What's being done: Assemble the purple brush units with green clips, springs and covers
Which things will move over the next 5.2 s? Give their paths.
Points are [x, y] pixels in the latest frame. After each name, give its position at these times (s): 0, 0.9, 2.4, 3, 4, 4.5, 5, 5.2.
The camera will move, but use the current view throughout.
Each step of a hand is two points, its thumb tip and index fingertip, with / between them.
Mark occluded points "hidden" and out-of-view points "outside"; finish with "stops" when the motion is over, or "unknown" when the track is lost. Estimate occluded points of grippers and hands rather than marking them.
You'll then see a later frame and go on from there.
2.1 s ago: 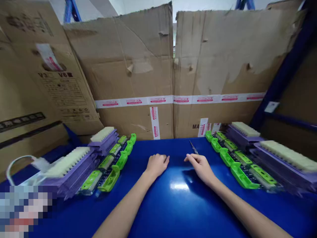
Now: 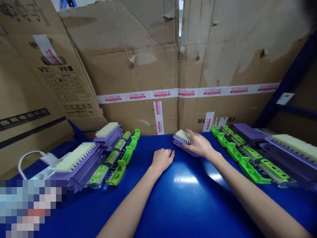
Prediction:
purple brush with white bristles: [185, 141] [183, 141] [175, 142] stops
green handle clip: [253, 172] [253, 172] [253, 172] [253, 172] [246, 170] [240, 167] [227, 175] [227, 175]
left hand: [173, 151]/[169, 156] [171, 147]/[169, 149] [170, 149]/[173, 140] stops
right hand: [183, 144]/[186, 130] [185, 145]/[191, 134] [198, 137]/[197, 129] [194, 138]/[193, 130] [243, 174]/[240, 167] [241, 185]/[235, 173] [227, 185]/[224, 168] [227, 186]/[225, 169]

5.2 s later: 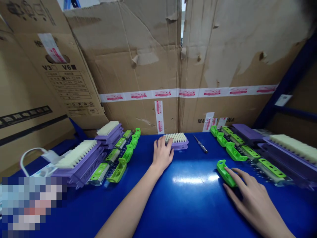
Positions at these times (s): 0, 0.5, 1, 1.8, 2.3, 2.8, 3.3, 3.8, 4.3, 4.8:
green handle clip: [226, 173] [215, 166] [189, 146] [187, 144] [186, 146] [185, 145] [184, 144] [183, 141] stops
left hand: [171, 149]/[172, 139] [172, 148]/[171, 139] [183, 154]/[176, 137] [181, 151]/[172, 138] [179, 151]/[172, 137] [178, 153]/[173, 135] [176, 151]/[177, 137] [175, 150]/[176, 136] [175, 150]/[176, 136] [175, 150]/[178, 136]
right hand: [226, 184]/[224, 167] [216, 161]/[218, 146] [192, 138]/[192, 135] [187, 137]/[187, 135] [184, 139]/[185, 133] [184, 141]/[186, 132] stops

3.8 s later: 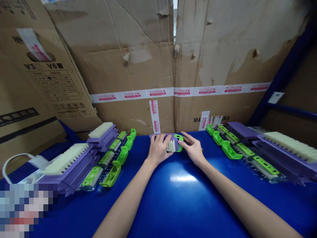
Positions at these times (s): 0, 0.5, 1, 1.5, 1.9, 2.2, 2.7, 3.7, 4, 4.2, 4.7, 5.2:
green handle clip: [179, 141] [179, 141] [178, 141] [178, 139] [178, 138] [177, 138] [175, 137] [176, 149] [176, 146] [176, 143] hidden hidden
left hand: [171, 150]/[172, 136] [171, 150]/[172, 136] [171, 151]/[174, 136] [170, 150]/[174, 136] [170, 150]/[174, 135] [171, 149]/[173, 135] [171, 148]/[171, 136] [173, 149]/[166, 136] [173, 145]/[162, 134] [170, 141]/[158, 134] [165, 146]/[168, 139] [174, 150]/[170, 137]

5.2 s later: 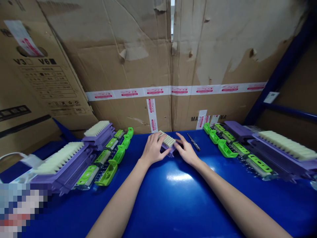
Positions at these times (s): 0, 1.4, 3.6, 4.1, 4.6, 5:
flat green slotted cover: [260, 163] [260, 163] hidden hidden [236, 149] [199, 138]
clear case with white insert: [261, 171] [261, 171] hidden hidden [233, 154] [197, 142]
left hand: [171, 149]/[168, 136] [171, 145]/[160, 137] stops

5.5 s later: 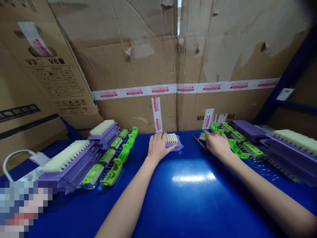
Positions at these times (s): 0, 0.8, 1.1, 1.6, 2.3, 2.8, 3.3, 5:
purple brush with white bristles: [170, 141] [170, 142] [170, 141] [170, 142] [170, 139] [168, 136] [168, 134] [166, 133]
flat green slotted cover: [203, 136] [208, 135] [209, 135] [208, 135] [201, 136] [196, 138] [192, 142] [184, 149]
clear case with white insert: [203, 140] [207, 139] [208, 138] [208, 138] hidden hidden [212, 139] [212, 139]
left hand: [177, 145]/[166, 134] [176, 145]/[166, 135] [176, 146]/[167, 134] [177, 146]/[166, 133] [177, 147]/[168, 133] [168, 143]/[168, 132] [168, 142]/[168, 133] [180, 151]/[179, 151]
right hand: [209, 139]/[205, 133] [211, 138]/[209, 130] [210, 136]/[209, 130] [213, 135]/[209, 129] [204, 137]/[200, 134] [201, 141]/[194, 137] [197, 142]/[191, 139] [261, 168]/[256, 158]

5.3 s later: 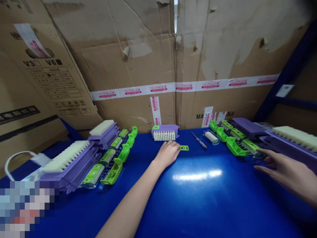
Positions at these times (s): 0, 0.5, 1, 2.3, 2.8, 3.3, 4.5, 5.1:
flat green slotted cover: [183, 147] [183, 147] [183, 147] [175, 138] [169, 139] [170, 142] [172, 141] [172, 138]
metal wire spring: [260, 161] [265, 162] [258, 153] [174, 166] [175, 156] [184, 143] [194, 141] [192, 142]
left hand: [180, 150]/[179, 150] [180, 150]/[179, 150] [180, 150]/[180, 148] [175, 141]/[175, 142] [171, 139]/[172, 134] [177, 141]/[176, 141] [177, 141]/[177, 137] [178, 143]/[174, 131]
right hand: [257, 165]/[256, 152] [266, 167]/[262, 153] [256, 149]/[257, 141] [180, 141]/[176, 137] [181, 144]/[180, 148] [187, 135]/[186, 140] [179, 140]/[179, 137] [178, 143]/[179, 138]

